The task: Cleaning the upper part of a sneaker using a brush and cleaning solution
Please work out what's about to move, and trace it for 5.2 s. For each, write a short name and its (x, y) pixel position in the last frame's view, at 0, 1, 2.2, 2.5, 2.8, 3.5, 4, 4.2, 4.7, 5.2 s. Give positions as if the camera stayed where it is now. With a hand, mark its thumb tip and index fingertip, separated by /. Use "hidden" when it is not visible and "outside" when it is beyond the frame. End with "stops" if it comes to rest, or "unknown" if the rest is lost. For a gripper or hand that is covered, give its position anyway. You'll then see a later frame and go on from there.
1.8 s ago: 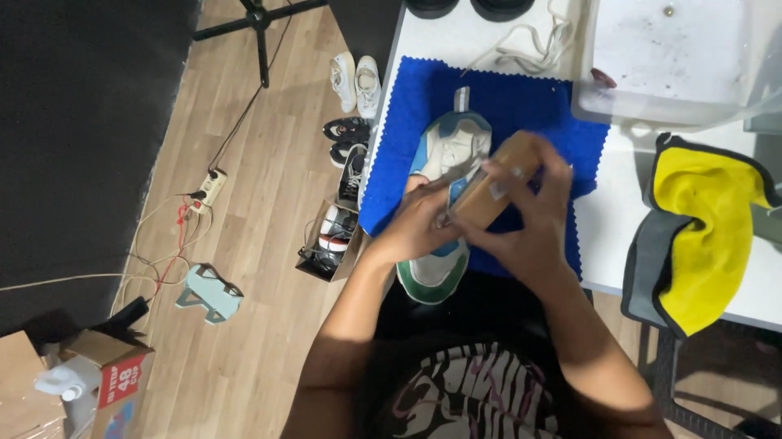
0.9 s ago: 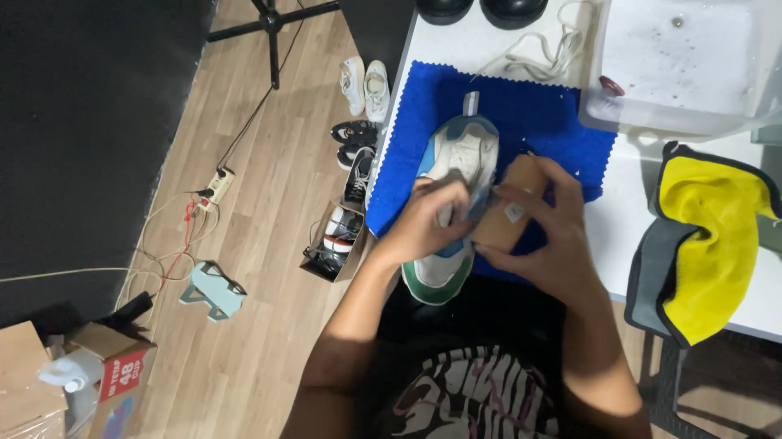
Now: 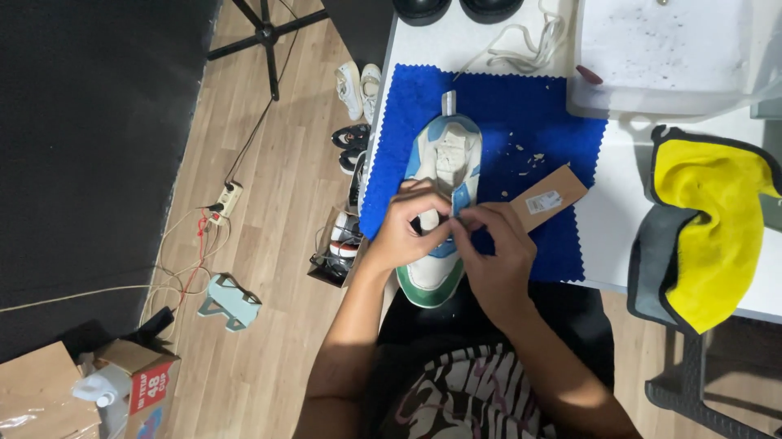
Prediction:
white, blue and green sneaker: (440, 210) (432, 210) (433, 214) (432, 215) (432, 216) (435, 215) (424, 204) (425, 204) (440, 213) (415, 209)
wooden shoe brush: (540, 202) (534, 203) (540, 171) (538, 222) (572, 260) (517, 187) (518, 219) (520, 223) (551, 212) (547, 225)
left hand: (460, 219)/(448, 222) (456, 219)/(450, 217) (462, 229)/(446, 218) (446, 216)/(428, 217) (442, 210)/(430, 222) (441, 207)/(444, 219) (395, 196)/(409, 183) (395, 197)/(410, 185) (495, 213)/(453, 192) (409, 205)/(418, 200)
right hand: (452, 217)/(459, 213) (455, 217)/(458, 225) (479, 184)/(544, 136) (540, 230)/(547, 196) (566, 266)/(579, 235) (467, 209)/(517, 161) (518, 242)/(535, 194) (534, 240)/(536, 196) (582, 226)/(567, 189) (581, 247)/(562, 196)

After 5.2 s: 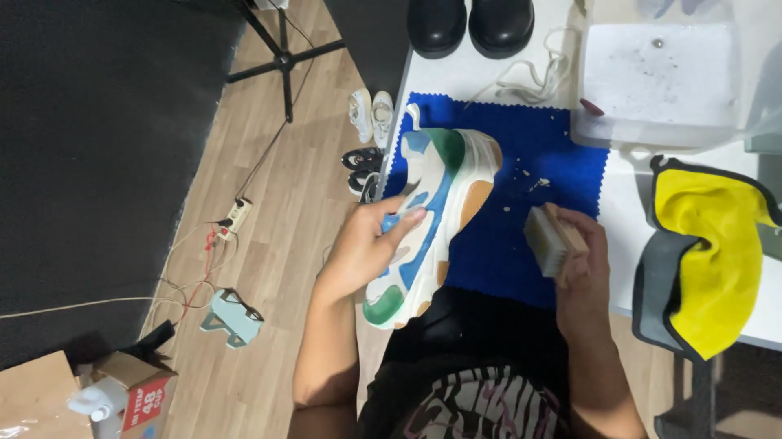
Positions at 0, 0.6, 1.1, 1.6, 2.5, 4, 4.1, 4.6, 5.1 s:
white, blue and green sneaker: (430, 222) (462, 211) (463, 217) (462, 213) (436, 215) (470, 222) (460, 224) (452, 222) (441, 228)
wooden shoe brush: (555, 241) (562, 230) (535, 187) (528, 191) (580, 231) (517, 171) (478, 210) (501, 193) (543, 180)
left hand: (424, 217)/(433, 213) (459, 183)/(466, 191) (484, 220)/(477, 203) (468, 253)/(442, 190) (445, 247)/(444, 233) (468, 224)/(473, 225) (463, 222)/(470, 225) (459, 223)/(469, 223) (459, 265)/(455, 236)
right hand: (588, 261)/(569, 215) (522, 269)/(577, 220) (483, 218)/(528, 165) (487, 219)/(523, 160) (584, 232)/(605, 211) (484, 212)/(522, 163) (458, 249)/(473, 200) (482, 229)/(501, 183) (520, 200)/(554, 163)

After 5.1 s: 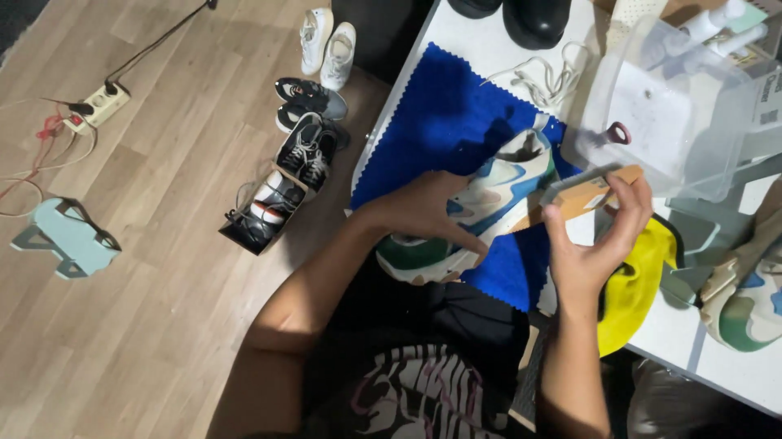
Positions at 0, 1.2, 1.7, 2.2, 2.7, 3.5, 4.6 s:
wooden shoe brush: (589, 193) (546, 201) (554, 263) (552, 274) (551, 274) (572, 270) (584, 157)
left hand: (487, 255)/(477, 221) (476, 238)/(493, 194) (489, 246)/(493, 211) (484, 232)/(479, 201) (488, 223)/(476, 194) (491, 230)/(481, 193) (479, 234)/(480, 208)
right hand: (554, 204)/(608, 180) (496, 223)/(556, 196) (533, 268)/(578, 259) (531, 278)/(574, 261) (529, 281)/(570, 261) (545, 284)/(589, 257) (530, 182)/(586, 145)

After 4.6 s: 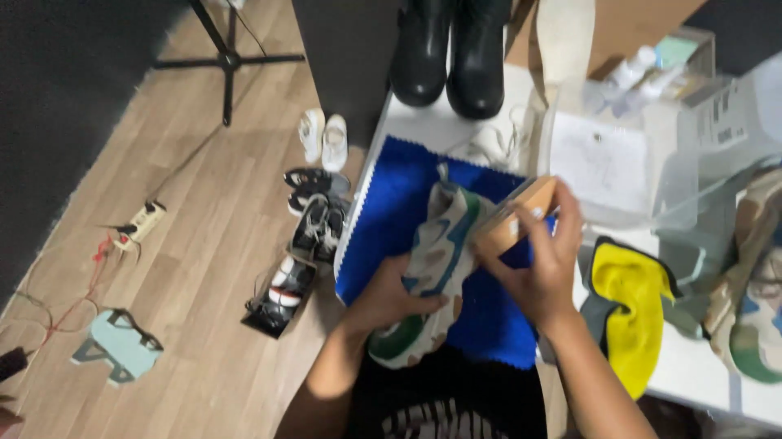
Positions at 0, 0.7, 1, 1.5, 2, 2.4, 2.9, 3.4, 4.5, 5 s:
white, blue and green sneaker: (434, 274) (430, 269) (428, 268) (429, 268) (435, 267) (423, 262) (420, 263) (425, 267) (423, 253) (437, 261)
wooden shoe brush: (516, 217) (475, 246) (476, 247) (482, 236) (472, 104) (475, 230) (465, 240) (470, 232) (461, 299) (471, 296)
left hand: (442, 301)/(442, 274) (449, 298)/(446, 278) (450, 298)/(449, 273) (448, 299)/(445, 273) (445, 293)/(442, 260) (437, 287)/(440, 256) (440, 288)/(439, 260) (443, 294)/(443, 264) (427, 240)/(420, 219) (444, 249)/(438, 225)
right hand: (477, 246)/(513, 208) (449, 282)/(470, 233) (453, 291)/(471, 240) (460, 275)/(481, 221) (446, 112)/(499, 32) (454, 270)/(461, 222) (449, 280)/(458, 227) (457, 274)/(465, 223) (440, 334)/(450, 254) (455, 343)/(454, 244)

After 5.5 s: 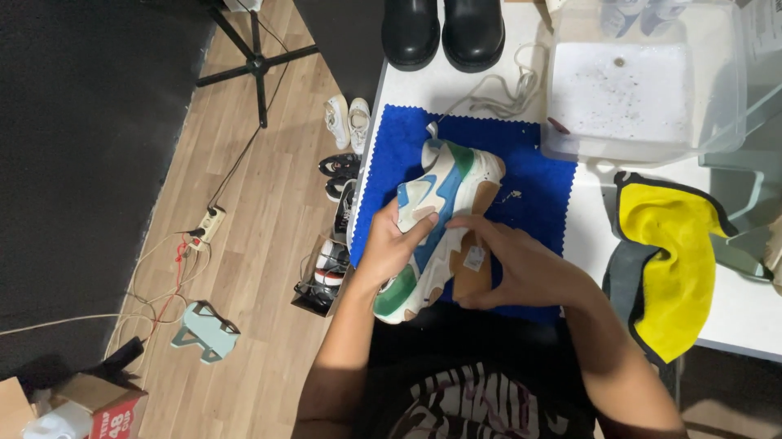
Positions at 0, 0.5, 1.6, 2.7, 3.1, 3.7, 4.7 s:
wooden shoe brush: (473, 263) (470, 279) (449, 267) (450, 270) stops
left hand: (439, 216)/(434, 194) (440, 217)/(435, 197) (435, 213)/(409, 184) (452, 211)/(414, 182) (438, 212)/(415, 188) (431, 220)/(417, 195) (449, 214)/(421, 193)
right hand: (459, 310)/(449, 216) (458, 327)/(450, 221) (440, 286)/(444, 201) (438, 285)/(446, 204) (439, 287)/(448, 201) (437, 287)/(452, 203) (433, 286)/(452, 203)

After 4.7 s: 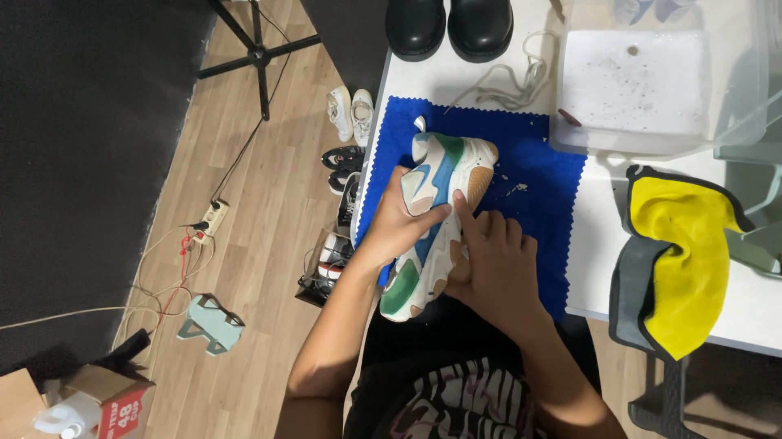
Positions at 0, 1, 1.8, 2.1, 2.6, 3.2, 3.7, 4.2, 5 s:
white, blue and green sneaker: (437, 222) (438, 222) (439, 221) (439, 222) (437, 221) (437, 222) (438, 220) (435, 223) (468, 264)
wooden shoe brush: (462, 266) (461, 266) (462, 266) (461, 268) (462, 267) (462, 266) (460, 265) (478, 254) (507, 230)
left hand: (457, 208)/(427, 186) (445, 214)/(429, 188) (444, 212)/(426, 189) (443, 218)/(427, 191) (454, 225)/(422, 189) (436, 233)/(420, 194) (440, 203)/(416, 185) (437, 221)/(417, 183) (468, 223)/(481, 212)
right hand: (439, 281)/(460, 196) (439, 286)/(461, 196) (441, 285)/(461, 195) (436, 287)/(462, 196) (434, 286)/(461, 196) (439, 286)/(460, 196) (441, 285)/(459, 196) (462, 290)/(474, 197) (485, 259)/(524, 221)

